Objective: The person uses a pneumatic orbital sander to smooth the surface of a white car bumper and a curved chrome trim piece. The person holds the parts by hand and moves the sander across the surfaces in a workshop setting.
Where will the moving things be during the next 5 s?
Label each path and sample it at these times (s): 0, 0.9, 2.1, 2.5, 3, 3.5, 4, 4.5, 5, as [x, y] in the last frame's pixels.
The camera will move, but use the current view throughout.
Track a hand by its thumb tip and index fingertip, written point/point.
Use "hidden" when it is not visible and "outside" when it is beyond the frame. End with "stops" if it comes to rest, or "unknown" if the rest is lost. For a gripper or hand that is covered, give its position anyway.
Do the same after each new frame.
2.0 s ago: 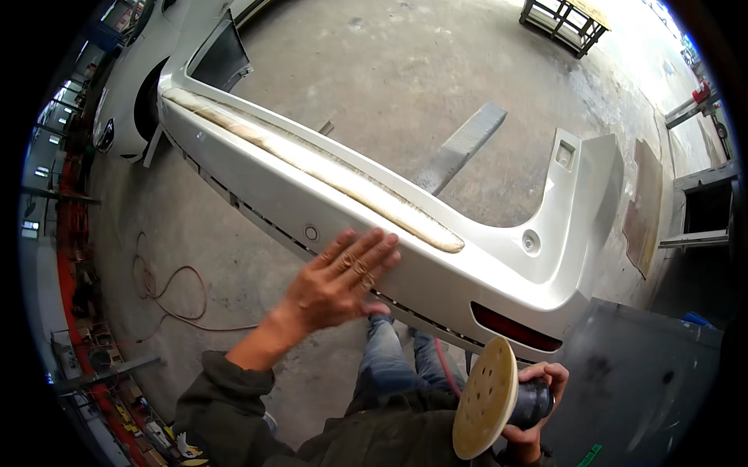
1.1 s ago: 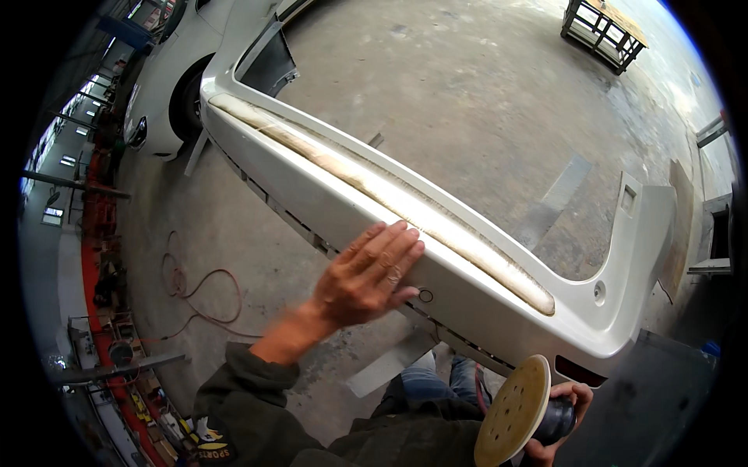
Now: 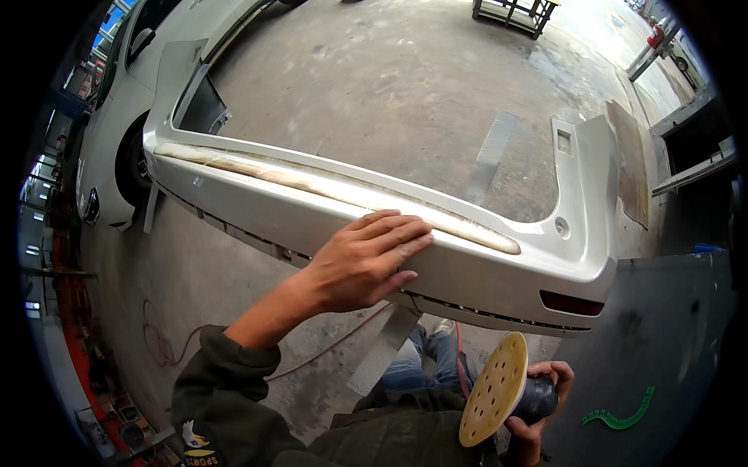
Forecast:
pneumatic orbital sander with yellow pad: [512, 393] [574, 358] [524, 393] [513, 392] [509, 339] [469, 228] [472, 227] [541, 261] [457, 271]
left hand: [409, 276]/[430, 235] [395, 263]/[416, 235] [345, 253]/[386, 235] [406, 298]/[451, 267] [370, 313]/[412, 264] [357, 255]/[368, 221] [358, 255]/[367, 220] [360, 255]/[370, 222] [358, 258]/[366, 228]
right hand: [505, 419]/[554, 360] [570, 386]/[594, 319] [515, 419]/[557, 370] [505, 417]/[546, 370] [486, 365]/[542, 326] [464, 261]/[494, 212] [468, 257]/[499, 210] [532, 287]/[575, 250] [458, 291]/[485, 234]

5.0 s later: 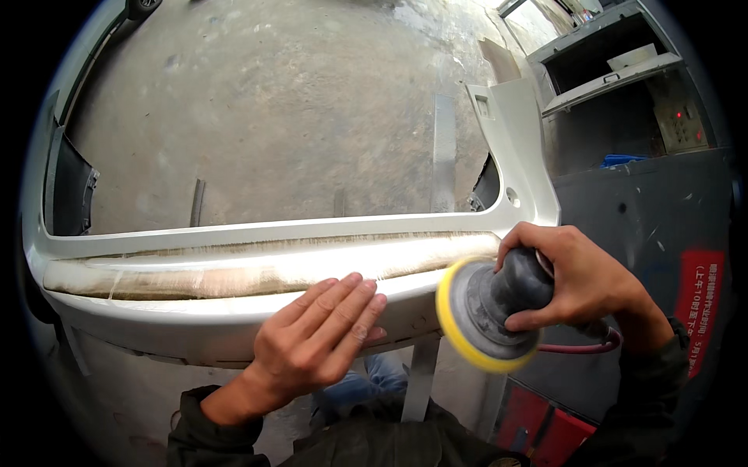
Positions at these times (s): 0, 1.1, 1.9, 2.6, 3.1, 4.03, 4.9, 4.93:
pneumatic orbital sander with yellow pad: [499, 304] [477, 304] [482, 287] [566, 283] [556, 283] [568, 295] [572, 287] [572, 283]
left hand: [379, 330]/[378, 297] [360, 321]/[364, 309] [374, 329]/[359, 311] [383, 326]/[371, 303] [409, 317]/[419, 285] [309, 332]/[321, 308] [244, 342]/[239, 299] [251, 341]/[239, 301]
right hand: [512, 322]/[508, 258] [489, 327]/[494, 258] [487, 305]/[492, 245] [569, 302]/[583, 254] [553, 310]/[578, 262] [564, 326]/[587, 272] [578, 312]/[589, 266] [579, 311]/[590, 263]

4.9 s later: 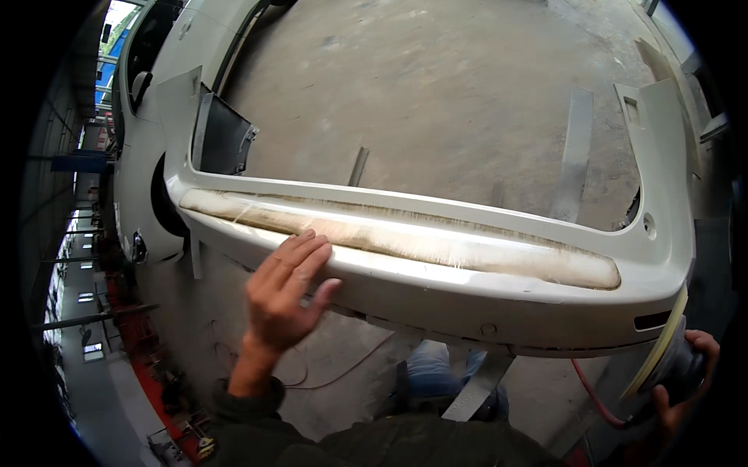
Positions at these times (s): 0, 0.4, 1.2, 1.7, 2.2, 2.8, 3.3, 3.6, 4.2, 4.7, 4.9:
pneumatic orbital sander with yellow pad: [667, 354] [680, 338] [673, 361] hidden hidden hidden hidden hidden hidden [608, 348] [605, 351]
left hand: [330, 284]/[327, 247] [475, 310]/[471, 271] [362, 295]/[364, 243] [459, 341]/[467, 290] [458, 339]/[476, 294] [430, 346]/[428, 306] [311, 317]/[296, 260] [358, 328]/[348, 270] [310, 314]/[300, 261] [350, 328]/[345, 284] [358, 334]/[358, 294]
right hand: [656, 392]/[694, 337] [674, 376]/[707, 318] [661, 376]/[675, 360] [634, 352]/[643, 338] [621, 353]/[629, 343] [616, 350]/[622, 343] [617, 343]/[621, 338] [615, 344]/[619, 340] [610, 349]/[613, 345] [608, 351]/[614, 347] [602, 354]/[613, 349]

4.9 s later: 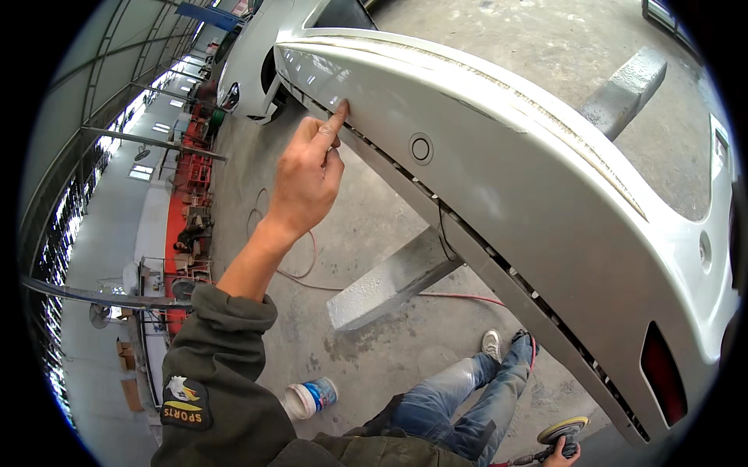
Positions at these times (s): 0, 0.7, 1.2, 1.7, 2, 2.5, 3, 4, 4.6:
pneumatic orbital sander with yellow pad: [565, 435] [566, 437] [582, 452] outside outside outside [336, 81] [372, 58] [393, 43]
left hand: [329, 150]/[348, 103] [337, 125]/[349, 67] [337, 112]/[355, 63] [400, 138]/[422, 103] [407, 135]/[425, 94] [345, 104]/[361, 82] [324, 100]/[327, 86] [314, 96]/[323, 91] [315, 102]/[318, 92]
right hand: [559, 435]/[572, 440] [565, 440]/[578, 446] [580, 456]/[581, 464] outside outside outside [308, 116]/[335, 40] [349, 82]/[388, 19] [368, 66]/[408, 4]

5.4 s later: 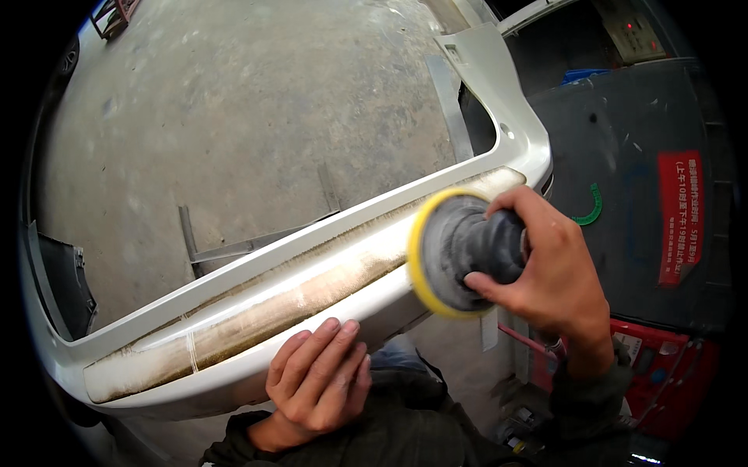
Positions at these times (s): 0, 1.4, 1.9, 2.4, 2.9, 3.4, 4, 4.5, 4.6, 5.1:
pneumatic orbital sander with yellow pad: [470, 250] [542, 340] [501, 316] [454, 319] [412, 320] [305, 375] [247, 393] [182, 406] [169, 409] [101, 360]
left hand: [353, 359]/[357, 351] [415, 320]/[423, 271] [310, 362]/[281, 334] [285, 431]/[275, 430] [284, 463]/[281, 462] outside [129, 449]/[118, 443] unknown
right hand: [483, 270]/[504, 213] [537, 347]/[558, 337] [496, 322]/[513, 313] [450, 316]/[466, 303] [415, 337]/[427, 316] [309, 383]/[311, 361] [249, 406]/[262, 387] [178, 415]/[197, 411] [163, 415]/[181, 414] [105, 371]/[121, 379]

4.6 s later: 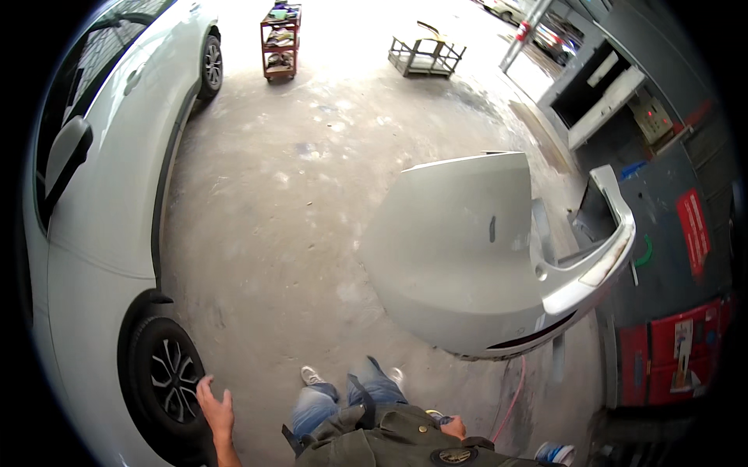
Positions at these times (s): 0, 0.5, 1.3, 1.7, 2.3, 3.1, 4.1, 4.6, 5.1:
pneumatic orbital sander with yellow pad: [438, 418] [361, 378] [227, 272] [253, 220] [369, 113] [413, 42] [461, 20] [456, 32] [456, 44]
left hand: [225, 396]/[209, 380] [210, 219]/[209, 201] [240, 89]/[247, 84] [300, 54]/[310, 49] [283, 35]/[283, 33] [356, 21]/[354, 21] [413, 21]/[411, 23] [409, 24]/[406, 26] [418, 36]/[415, 37]
right hand: [432, 425]/[451, 419] [342, 396]/[357, 406] [222, 266]/[222, 293] [253, 211]/[252, 237] [367, 109]/[369, 121] [416, 42]/[414, 44] [462, 18]/[461, 23] [457, 30]/[461, 35] [455, 42]/[460, 46]

